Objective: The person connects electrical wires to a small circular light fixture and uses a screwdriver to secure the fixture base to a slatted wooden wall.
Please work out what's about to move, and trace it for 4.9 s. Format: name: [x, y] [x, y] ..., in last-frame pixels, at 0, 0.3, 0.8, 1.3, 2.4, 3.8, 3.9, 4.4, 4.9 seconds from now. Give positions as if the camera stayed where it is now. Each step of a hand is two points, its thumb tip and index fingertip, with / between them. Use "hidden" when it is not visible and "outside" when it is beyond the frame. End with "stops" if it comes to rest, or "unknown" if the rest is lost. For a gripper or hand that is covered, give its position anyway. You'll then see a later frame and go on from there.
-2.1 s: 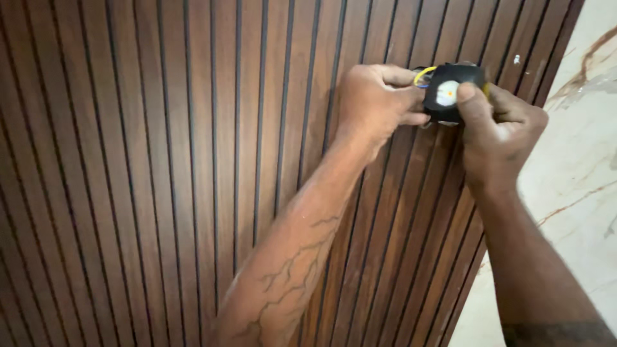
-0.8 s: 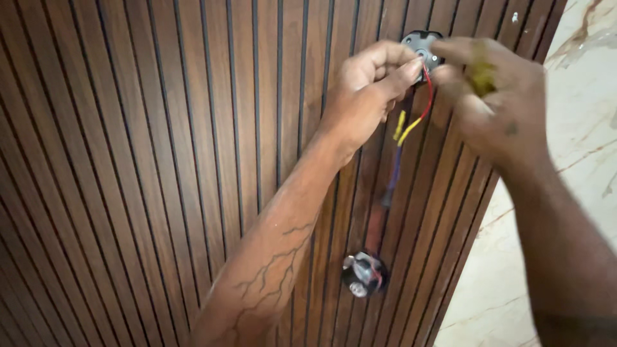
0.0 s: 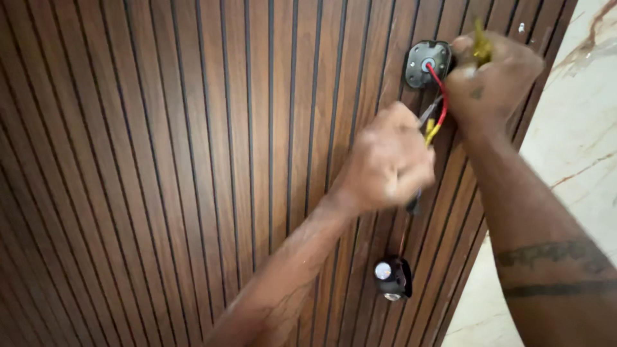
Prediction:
round black light fixture: [392, 278] [392, 278] [400, 268] [423, 240] [403, 180] [465, 89] [465, 92] [462, 87] [473, 45]
yellow screwdriver: [481, 46] [531, 16] [485, 94] [497, 52] [428, 218] [501, 115] [502, 117] [501, 113] [515, 77]
red, yellow and blue wires: [432, 132] [422, 141] [426, 141] [461, 95] [466, 83] [463, 61] [464, 60] [463, 52] hidden
left hand: [440, 164]/[415, 179] [368, 138]/[386, 136] [432, 188]/[427, 184] [439, 149]/[432, 138] [446, 74]/[448, 72] [449, 77]/[451, 68] [447, 83]/[457, 75] [462, 82]/outside [451, 61]/[463, 39]
right hand: [474, 42]/[473, 51] [512, 10]/[502, 30] [455, 109]/[452, 116] [458, 69]/[477, 42] [395, 222]/[426, 181] [432, 124]/[467, 71] [434, 124]/[472, 75] [470, 111]/[464, 79] [476, 64]/[478, 47]

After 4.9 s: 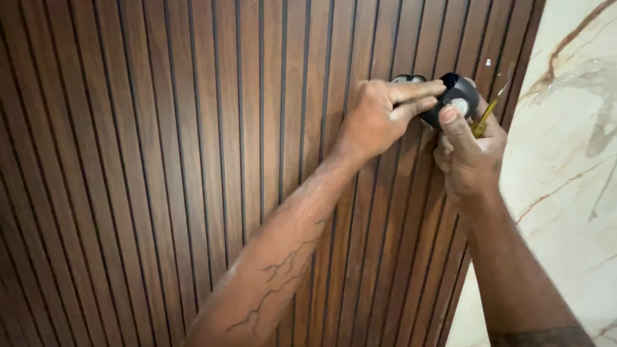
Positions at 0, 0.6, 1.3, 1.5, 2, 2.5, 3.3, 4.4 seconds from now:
round black light fixture: [450, 100] [426, 89] [414, 98] [416, 93] [413, 97] [400, 98] [351, 32] [360, 41]
yellow screwdriver: [485, 118] [455, 88] [425, 96] [447, 88] [448, 107] [418, 180] [357, 116] [359, 125]
left hand: [428, 102]/[437, 84] [382, 103]/[394, 69] [415, 132]/[410, 55] [410, 129]/[416, 58] [411, 137]/[425, 67] [385, 131]/[416, 89] [329, 68]/[362, 9] [340, 81]/[372, 25]
right hand: [450, 107]/[451, 90] [394, 103]/[448, 66] [420, 130]/[427, 61] [413, 128]/[430, 41] [416, 120]/[435, 64] [402, 184]/[400, 169] [349, 112]/[361, 107] [351, 120]/[368, 122]

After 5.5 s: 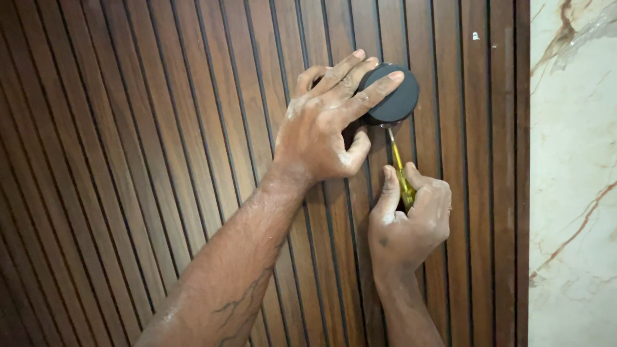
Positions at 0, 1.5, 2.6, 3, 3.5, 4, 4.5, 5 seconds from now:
round black light fixture: [389, 94] [388, 94] [390, 92] [388, 92] [343, 73] [336, 69] stops
yellow screwdriver: [401, 173] [399, 172] [402, 170] [399, 169] [359, 158] [351, 149] stops
left hand: [353, 133]/[394, 77] [376, 131]/[398, 77] [379, 130]/[399, 74] [371, 128]/[399, 71] [334, 114]/[347, 51] [327, 108]/[336, 50] stops
right hand: [387, 168]/[406, 170] [386, 166]/[407, 166] [393, 160]/[411, 163] [404, 157]/[410, 169] [350, 147]/[368, 156] [339, 142]/[360, 142] [352, 134]/[359, 145] [345, 134]/[358, 138]

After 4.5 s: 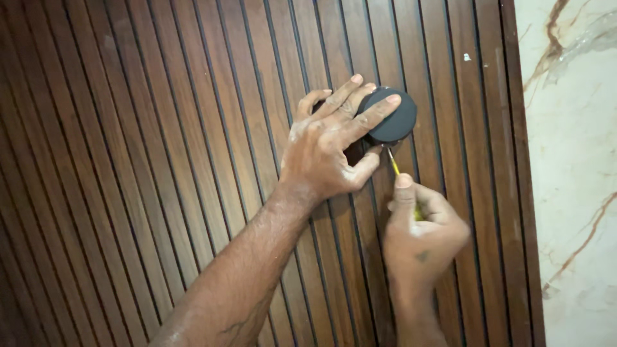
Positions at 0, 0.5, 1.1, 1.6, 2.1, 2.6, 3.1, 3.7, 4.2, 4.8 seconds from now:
round black light fixture: [388, 116] [386, 115] [386, 113] [385, 114] [383, 113] [381, 112] [382, 110] [378, 109] stops
yellow screwdriver: [403, 188] [401, 189] [403, 186] [401, 185] [404, 180] [402, 181] [399, 178] [395, 178] [394, 175] [392, 174]
left hand: [374, 150]/[396, 98] [376, 149]/[395, 97] [375, 148]/[394, 95] [359, 149]/[390, 94] [358, 150]/[389, 94] [357, 149]/[388, 92] [357, 147]/[387, 92] [353, 145]/[384, 91] [367, 146]/[384, 90] [366, 145]/[384, 91]
right hand: [404, 175]/[404, 183] [398, 176]/[406, 178] [395, 169]/[411, 180] [394, 172]/[409, 175] [394, 176]/[411, 173] [397, 171]/[403, 177] [398, 166]/[399, 173] [398, 168]/[388, 182] [393, 166]/[385, 176] [390, 169]/[389, 175]

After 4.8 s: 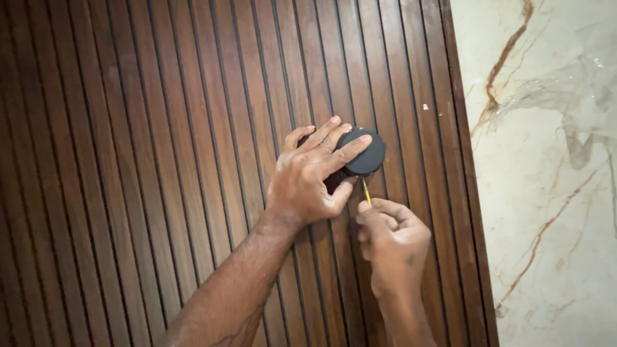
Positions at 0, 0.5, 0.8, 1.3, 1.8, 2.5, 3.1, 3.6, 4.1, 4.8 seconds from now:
round black light fixture: [361, 151] [360, 152] [357, 151] [357, 151] [357, 152] [355, 153] [365, 156] [353, 149] [338, 164] [336, 159]
yellow screwdriver: [371, 207] [371, 208] [372, 207] [372, 210] [375, 210] [392, 221] [427, 78] [368, 75] [339, 74] [323, 84]
left hand: [350, 182]/[368, 138] [349, 182]/[367, 137] [348, 180]/[364, 137] [348, 180]/[362, 138] [351, 180]/[364, 135] [364, 190]/[360, 134] [371, 185]/[351, 133] [376, 169]/[337, 125] [365, 189]/[329, 149] [364, 187]/[321, 140]
right hand: [370, 203]/[368, 208] [369, 207]/[372, 209] [373, 199]/[376, 206] [363, 202]/[373, 206] [368, 200]/[373, 203] [389, 219]/[398, 221] [424, 68]/[447, 29] [351, 64]/[366, 22] [326, 72]/[344, 37] [310, 91]/[320, 50]

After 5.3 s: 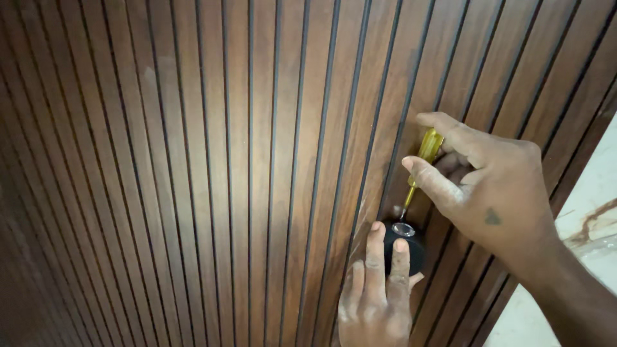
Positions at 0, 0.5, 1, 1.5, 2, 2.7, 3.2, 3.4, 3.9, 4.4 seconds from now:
yellow screwdriver: [419, 169] [421, 167] [433, 172] [426, 169] [431, 171] [412, 186] [411, 191] [410, 186] stops
left hand: [421, 276]/[399, 238] [421, 273]/[399, 236] [419, 271]/[398, 235] [419, 271]/[399, 235] [417, 267]/[398, 233] [411, 264]/[395, 235] stops
right hand: [408, 166]/[423, 116] [408, 154]/[420, 118] [412, 168]/[445, 147] [412, 184]/[426, 168] [417, 187]/[424, 173] [418, 197]/[419, 166] [420, 196]/[402, 173] [427, 174]/[406, 170] [418, 183]/[403, 171] [435, 188]/[422, 171]

